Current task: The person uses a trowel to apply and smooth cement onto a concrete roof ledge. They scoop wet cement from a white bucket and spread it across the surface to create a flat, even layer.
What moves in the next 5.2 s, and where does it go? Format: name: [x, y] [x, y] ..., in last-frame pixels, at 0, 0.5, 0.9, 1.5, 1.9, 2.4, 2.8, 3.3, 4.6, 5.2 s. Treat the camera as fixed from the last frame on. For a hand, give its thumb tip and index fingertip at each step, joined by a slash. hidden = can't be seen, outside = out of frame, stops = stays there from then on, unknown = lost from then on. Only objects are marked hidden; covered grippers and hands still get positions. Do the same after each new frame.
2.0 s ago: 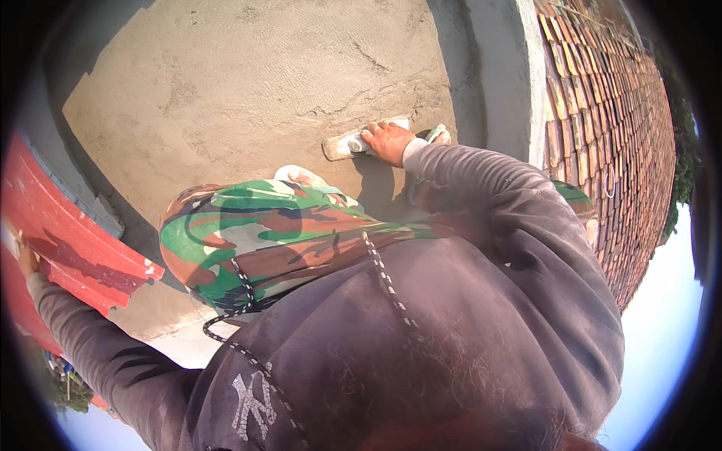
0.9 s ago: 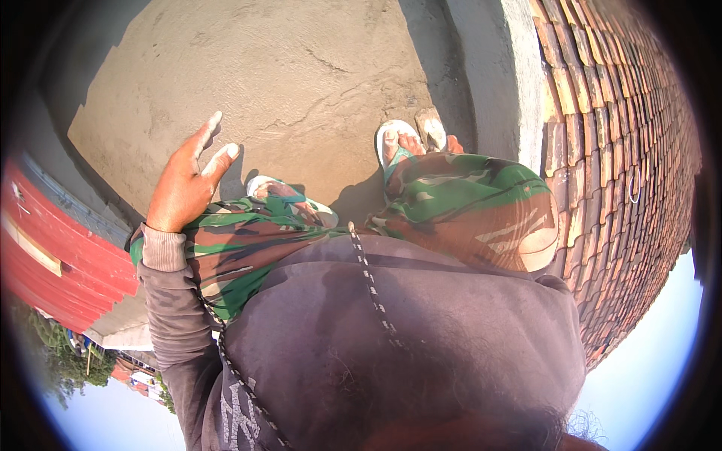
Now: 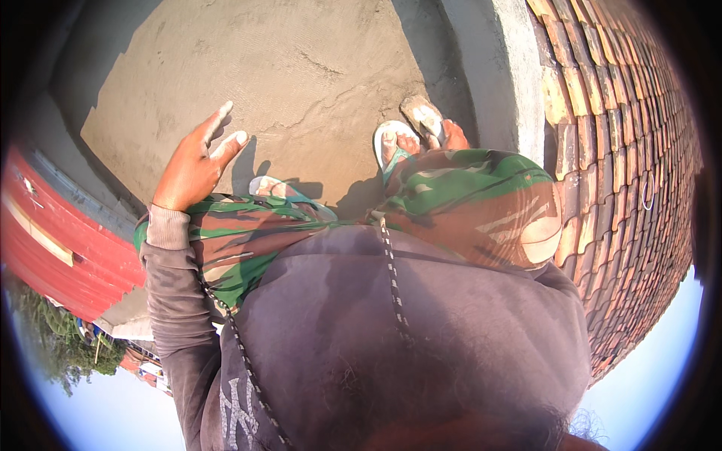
rectangular finishing trowel: [428, 122] [429, 120] [428, 108] [445, 89] [402, 135] [380, 114] [385, 106] [379, 83] [421, 93] [409, 101]
left hand: [239, 141]/[229, 108] [239, 136]/[228, 104] [242, 132]/[228, 101] [291, 99]/[274, 101] [339, 182]/[323, 175] [348, 106]/[333, 105] [349, 86]/[337, 89] [337, 82]/[331, 82] [358, 95]/[350, 88] [341, 90]/[334, 85]
right hand: [433, 135]/[445, 124] [435, 139]/[444, 123] [432, 123]/[442, 110] [454, 93]/[452, 86] [411, 132]/[406, 138] [377, 107]/[388, 111] [381, 99]/[395, 102] [374, 80]/[391, 83] [418, 84]/[431, 93] [406, 91]/[422, 93]

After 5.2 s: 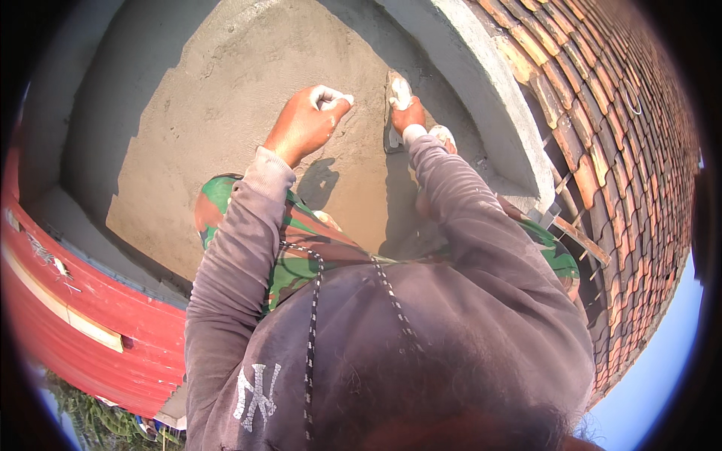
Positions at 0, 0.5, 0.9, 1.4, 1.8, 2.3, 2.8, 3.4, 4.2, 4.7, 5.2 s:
rectangular finishing trowel: [397, 110] [398, 118] [400, 114] [401, 66] [367, 30] [353, 20] [362, 10] [368, 23] [352, 7] outside outside
left hand: [348, 104]/[339, 104] [352, 103]/[343, 107] [363, 108]/[352, 111] [369, 113]/[351, 112] [322, 130]/[298, 123] [249, 338]/[219, 329] [303, 396]/[295, 391] [299, 403]/[292, 398] [308, 401]/[302, 396] [309, 397]/[301, 393] [316, 404]/[306, 397]
right hand: [392, 102]/[404, 99] [393, 110]/[406, 109] [395, 106]/[410, 104] [397, 69]/[410, 57] [356, 28]/[370, 20] [338, 16]/[355, 12] [351, 15]/[363, 16] [362, 30]/[379, 21] [344, 11]/[361, 2] outside outside

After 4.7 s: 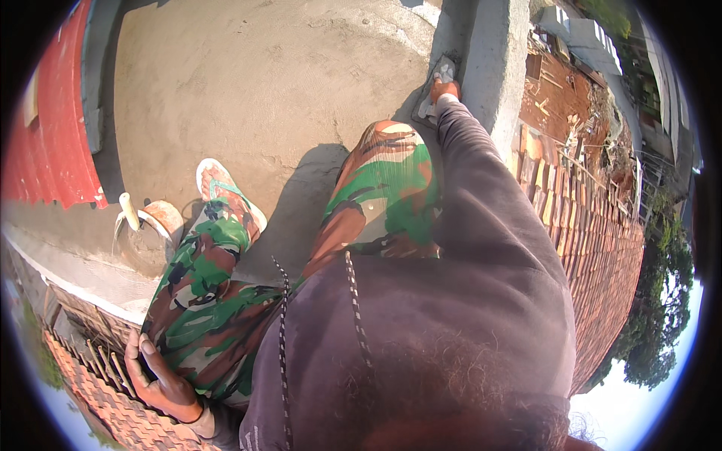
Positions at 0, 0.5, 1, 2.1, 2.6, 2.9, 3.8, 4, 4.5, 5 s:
rectangular finishing trowel: [437, 90] [466, 48] [450, 64] [420, 68] [429, 58] [417, 81] [384, 81] [339, 121] [354, 173] hidden
left hand: [143, 344]/[134, 333] [144, 354]/[136, 339] [148, 360]/[141, 347] [173, 358]/[143, 347] [148, 356]/[139, 344] [146, 352]/[140, 342] [153, 354]/[148, 345] [152, 358]/[150, 349] [216, 324]/[221, 314] [293, 269]/[302, 264]
right hand: [430, 79]/[443, 91] [454, 52]/[465, 52] [442, 58]/[457, 60] [427, 55]/[437, 64] [431, 50]/[438, 59] [410, 71]/[421, 78] [381, 79]/[395, 82] [342, 130]/[354, 120] [360, 184]/[368, 172] [349, 186]/[357, 169]

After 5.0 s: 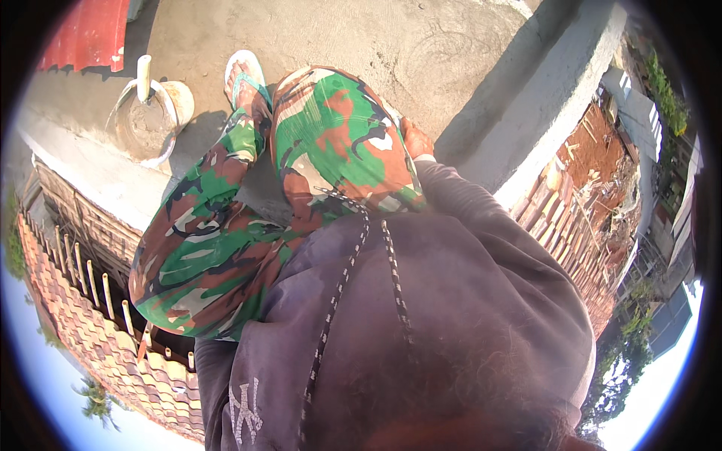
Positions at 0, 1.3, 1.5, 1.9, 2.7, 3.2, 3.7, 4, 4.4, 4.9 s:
rectangular finishing trowel: hidden [446, 73] [447, 54] [452, 73] [444, 127] [470, 109] [488, 70] [491, 78] [494, 89] [494, 89]
pointed trowel with pale handle: [143, 96] [143, 96] [143, 96] [143, 96] [143, 96] [143, 96] [143, 96] [143, 96] [129, 117] [139, 111]
left hand: [302, 199]/[311, 196] [310, 196]/[320, 195] [307, 199]/[318, 197] [306, 200]/[316, 200] [294, 198]/[304, 200] [291, 192]/[302, 195] [291, 156]/[306, 155] [246, 94]/[265, 91] [203, 179]/[222, 176] [155, 203]/[174, 212]
right hand: [390, 136]/[404, 124] [437, 70]/[454, 78] [441, 46]/[455, 56] [446, 66]/[459, 78] [436, 128]/[450, 136] [466, 105]/[477, 116] [467, 64]/[494, 64] [230, 33]/[245, 14] [143, 126]/[149, 109] [172, 155]/[177, 125]

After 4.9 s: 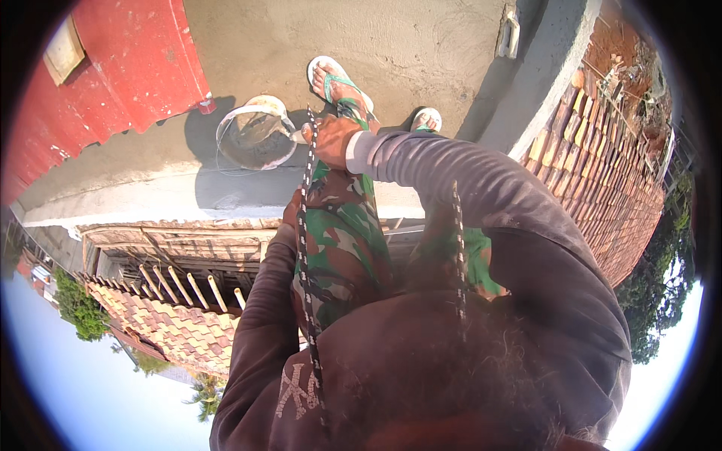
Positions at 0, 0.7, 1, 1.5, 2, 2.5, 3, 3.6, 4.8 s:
pointed trowel with pale handle: [278, 131] [418, 136] [414, 110] [417, 94] [425, 89] [427, 93] [431, 110] [436, 110] [443, 119]
left hand: [295, 189]/[310, 189] [341, 218]/[321, 170] [320, 205]/[306, 151] [320, 209]/[307, 156] [328, 210]/[310, 156] [333, 211]/[313, 157] [337, 211]/[315, 161] stops
right hand: [326, 151]/[315, 130] [413, 159]/[406, 159] [403, 124]/[399, 128] [406, 102]/[397, 107] [411, 95]/[406, 101] [419, 99]/[405, 98] [435, 129]/[426, 126] [429, 135]/[429, 138] [431, 138]/[430, 142]

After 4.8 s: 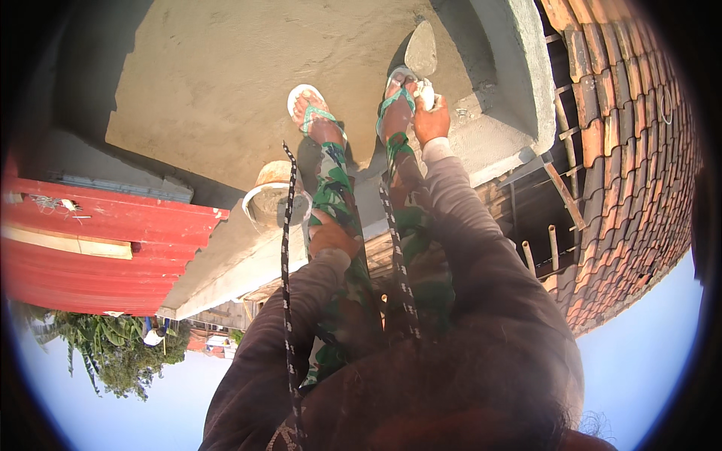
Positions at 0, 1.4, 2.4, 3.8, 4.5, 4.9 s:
pointed trowel with pale handle: [423, 62] [430, 8] [425, 6] [419, 11] [405, 32] [402, 24]
left hand: [359, 240]/[312, 210] [394, 74]/[385, 56] [381, 73]/[371, 56] [373, 77]/[368, 60] [412, 144]/[423, 123] [404, 174]/[412, 156]
right hand: [420, 97]/[426, 100] [428, 49]/[436, 46] [430, 47]/[437, 42] [432, 47]/[433, 44] [425, 56]/[436, 51] [426, 54]/[437, 49]

